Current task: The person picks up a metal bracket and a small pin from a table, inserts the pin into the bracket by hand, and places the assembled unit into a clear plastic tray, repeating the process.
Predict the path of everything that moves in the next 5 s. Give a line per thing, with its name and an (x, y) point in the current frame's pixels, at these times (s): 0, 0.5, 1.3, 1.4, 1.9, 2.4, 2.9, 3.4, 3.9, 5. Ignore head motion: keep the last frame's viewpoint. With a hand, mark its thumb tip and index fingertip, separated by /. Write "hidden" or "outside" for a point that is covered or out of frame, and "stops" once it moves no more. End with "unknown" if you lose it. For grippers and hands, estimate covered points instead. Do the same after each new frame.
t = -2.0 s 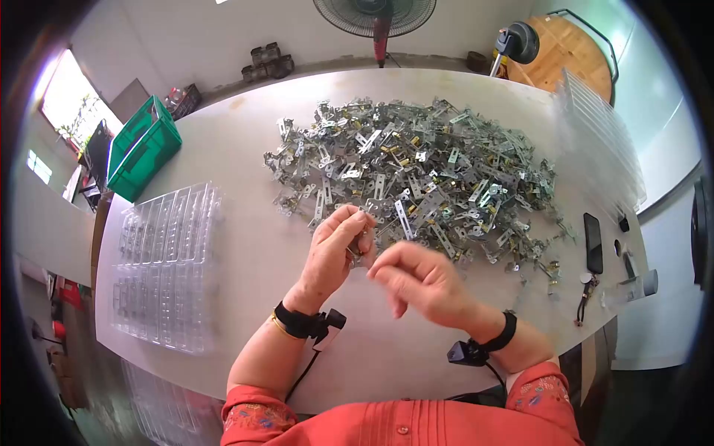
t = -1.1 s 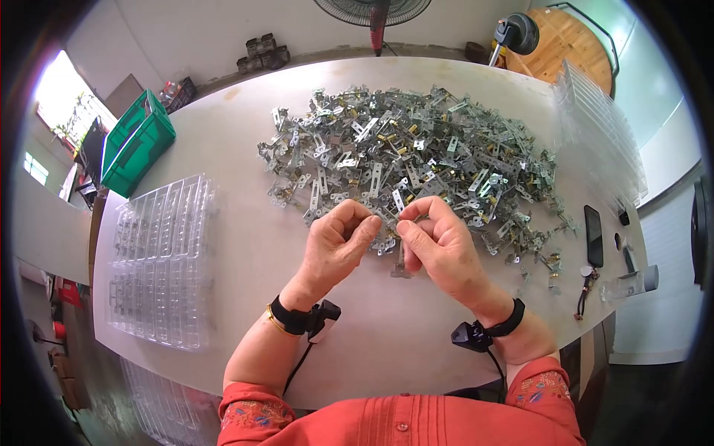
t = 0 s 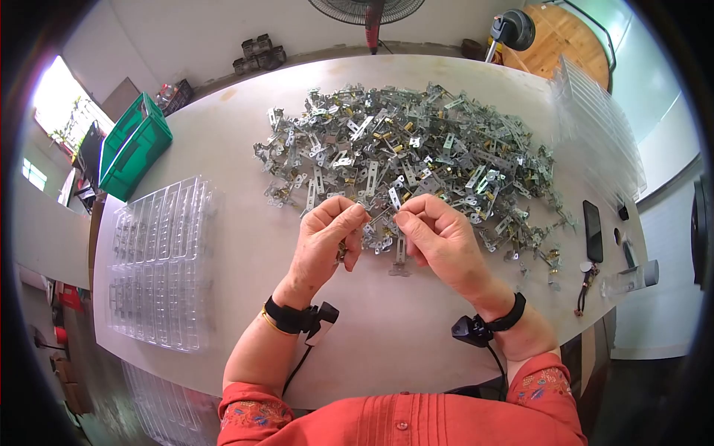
metal bracket with brass fittings: (355, 232) (362, 231) (389, 237) (380, 237) (366, 230) (361, 204) (364, 224) (375, 232) (373, 229) (364, 223)
small metal pin: (389, 213) (389, 216) (399, 227) (402, 205) (397, 209) (393, 211) (386, 219) (386, 224) (386, 228) (388, 218)
left hand: (356, 206)/(364, 221) (362, 210)/(365, 224) (391, 241)/(380, 251) (384, 230)/(376, 243) (347, 198)/(381, 219) (349, 210)/(367, 189) (362, 212)/(373, 224) (374, 224)/(374, 231) (386, 236)/(374, 235) (359, 211)/(369, 225)
right hand: (403, 214)/(400, 221) (400, 219)/(397, 223) (403, 220)/(402, 224) (406, 218)/(406, 219) (405, 224)/(403, 220) (409, 210)/(401, 213) (397, 227)/(396, 231) (397, 228)/(397, 218) (398, 230)/(399, 228) (401, 224)/(401, 224)

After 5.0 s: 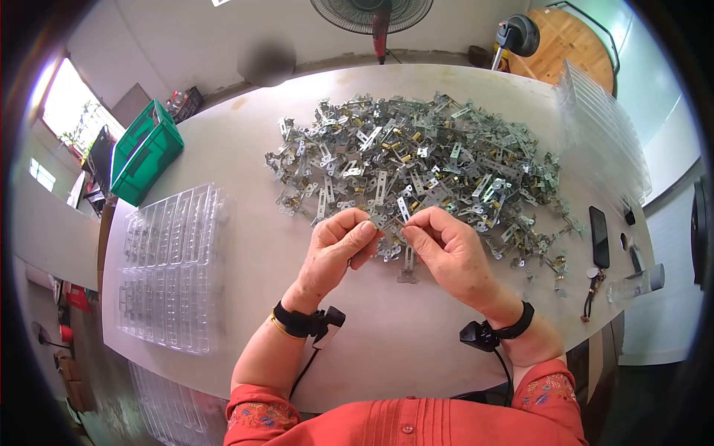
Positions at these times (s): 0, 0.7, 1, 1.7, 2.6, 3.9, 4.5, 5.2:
metal bracket with brass fittings: (373, 231) (391, 241) (393, 244) (387, 238) (391, 217) (392, 232) (408, 225) (356, 188)
small metal pin: (396, 226) (401, 228) (398, 234) (398, 234) (425, 198) hidden (419, 208) hidden
left hand: (368, 220)/(378, 233) (384, 239)/(381, 246) (392, 248)/(382, 250) (396, 240)/(383, 235) (390, 235)/(391, 228) (392, 236)/(384, 218) (400, 246)/(395, 227) (361, 204)/(352, 198)
right hand: (409, 233)/(408, 232) (412, 228)/(398, 233) (410, 230)/(399, 233) (413, 232)/(407, 228) (435, 207)/(428, 202) (413, 233)/(417, 233) (433, 209)/(425, 210) (396, 242)/(395, 250)

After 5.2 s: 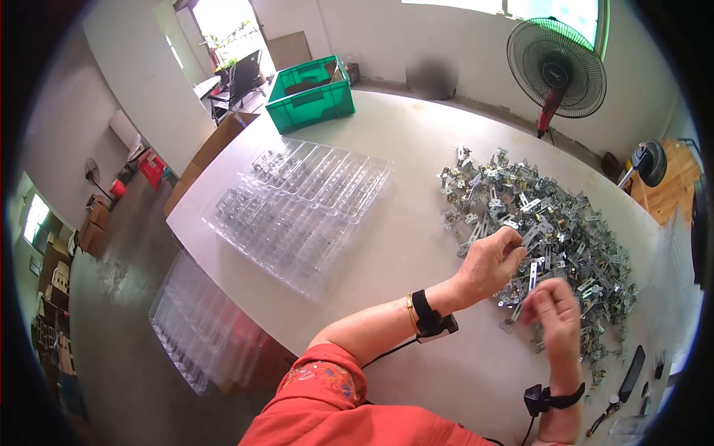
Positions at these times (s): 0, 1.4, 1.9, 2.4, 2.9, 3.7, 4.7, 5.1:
metal bracket with brass fittings: (524, 239) (274, 154) (277, 154) hidden hidden hidden hidden hidden
metal bracket with brass fittings: hidden (485, 286) (485, 286) (485, 286) (485, 286) (483, 283) (507, 291) (505, 315)
left hand: (522, 252)/(517, 245) (300, 166)/(294, 171) (305, 173)/(298, 175) (336, 159)/(330, 159) (506, 234)/(497, 233) (478, 268)/(490, 266) (496, 288)/(500, 287) (499, 303)/(500, 304)
right hand: (540, 291)/(535, 297) (448, 361)/(444, 366) (449, 360)/(445, 366) (447, 361)/(444, 367) (447, 365)/(446, 368) (455, 367)/(453, 372) stops

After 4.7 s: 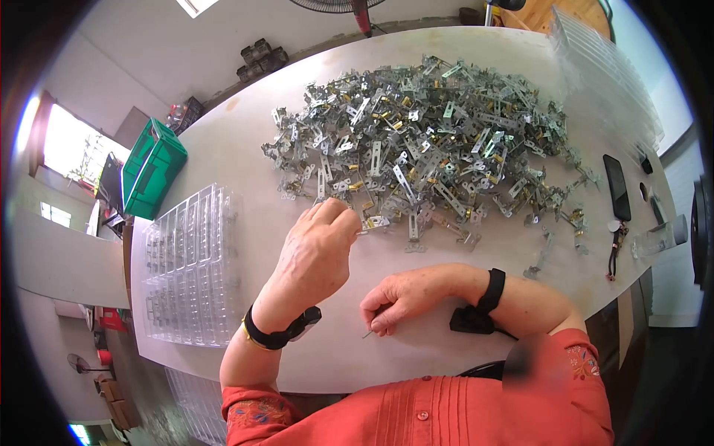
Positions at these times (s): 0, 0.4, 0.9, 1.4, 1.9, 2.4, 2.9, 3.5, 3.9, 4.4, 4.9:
small metal pin: (367, 333) (367, 334) (368, 333) (370, 277) (371, 203) (371, 205) (372, 213) (367, 215) (378, 211) (370, 208) (374, 213)
metal bracket with brass fittings: (368, 224) (388, 247) (368, 223) (350, 230) (357, 233) (361, 231) (355, 234) (370, 226) (383, 230) (349, 230) (364, 227)
left hand: (346, 233)/(350, 230) (363, 245)/(364, 245) (354, 216)/(365, 223) (332, 212)/(343, 224) (341, 224)/(355, 241) (347, 221)/(371, 239) (345, 219)/(365, 234) (363, 231)/(372, 237) (373, 238)/(379, 244) (335, 216)/(359, 231) (344, 222)/(364, 235)
right hand: (375, 329)/(379, 332) (375, 329)/(379, 331) (375, 329)/(382, 332) (363, 262)/(358, 266) (385, 208)/(378, 204) (382, 212)/(379, 210) (384, 220)/(385, 221) (379, 222)/(380, 216) (386, 212)/(386, 211) (384, 216)/(386, 221) (387, 218)/(391, 221)

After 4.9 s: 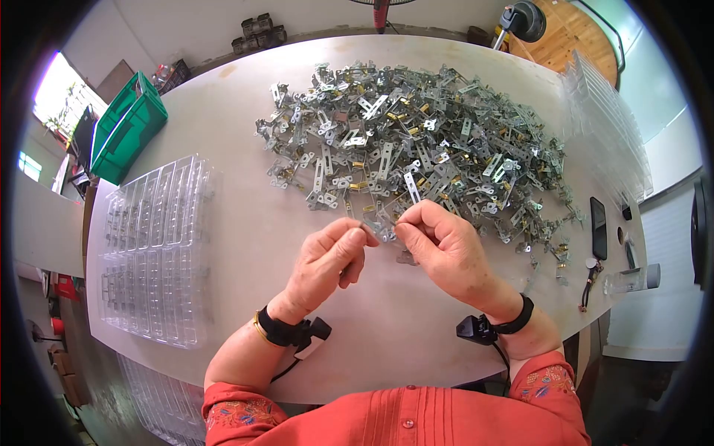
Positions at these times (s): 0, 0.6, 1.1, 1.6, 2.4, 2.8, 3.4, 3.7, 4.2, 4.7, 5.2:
small metal pin: (388, 221) (389, 227) (389, 240) (413, 197) (380, 232) (382, 233) (379, 231) (383, 229) (388, 223) (387, 224) (391, 231)
metal bracket with brass fittings: (370, 234) (388, 244) (366, 247) (374, 216) (363, 236) (360, 234) (366, 244) (372, 253) (355, 237) (355, 237) (379, 244)
left hand: (356, 227)/(372, 243) (378, 245)/(387, 262) (364, 231)/(379, 257) (331, 217)/(370, 218) (357, 231)/(371, 233) (360, 233)/(370, 235) (375, 248)/(374, 248) (384, 257)/(381, 256) (351, 224)/(363, 236) (357, 231)/(365, 239) (378, 257)/(374, 255)
right hand: (403, 230)/(404, 233) (403, 228)/(395, 235) (399, 251)/(402, 245) (416, 213)/(413, 213) (396, 241)/(395, 242) (396, 241)/(397, 242) (393, 246)/(392, 236) (399, 240)/(400, 235) (403, 234)/(402, 236) (402, 235)/(403, 235) (402, 231)/(391, 232)

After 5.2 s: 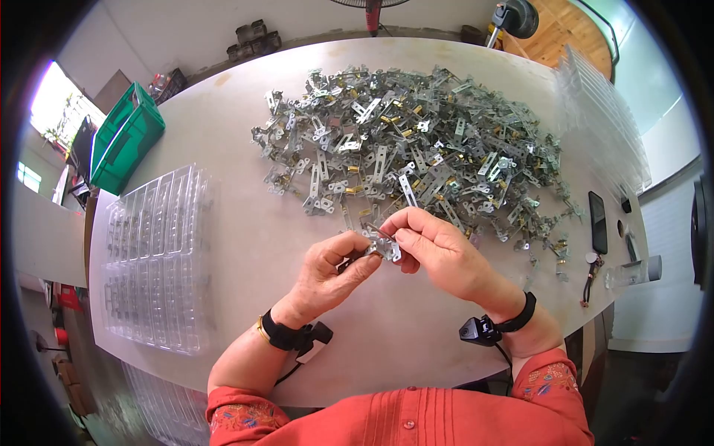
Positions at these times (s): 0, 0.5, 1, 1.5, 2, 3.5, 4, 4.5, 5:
small metal pin: (386, 234) (384, 223) (390, 219) (392, 215) (383, 239) (352, 304) stops
metal bracket with brass fittings: (375, 248) (369, 244) (377, 239) (375, 225) (375, 230) (290, 227) (281, 229) (255, 237) (105, 312)
left hand: (374, 260)/(370, 258) (379, 258)/(372, 254) (362, 246)/(372, 238) (364, 243)/(369, 223) (373, 249)/(369, 221) (288, 243)/(284, 240) (280, 241)/(271, 241) (253, 253)/(246, 249) (130, 294)/(128, 293)
right hand: (397, 234)/(386, 234) (395, 231)/(392, 228) (402, 223)/(400, 225) (408, 223)/(406, 217) (395, 241)/(401, 238) (365, 302)/(364, 306) stops

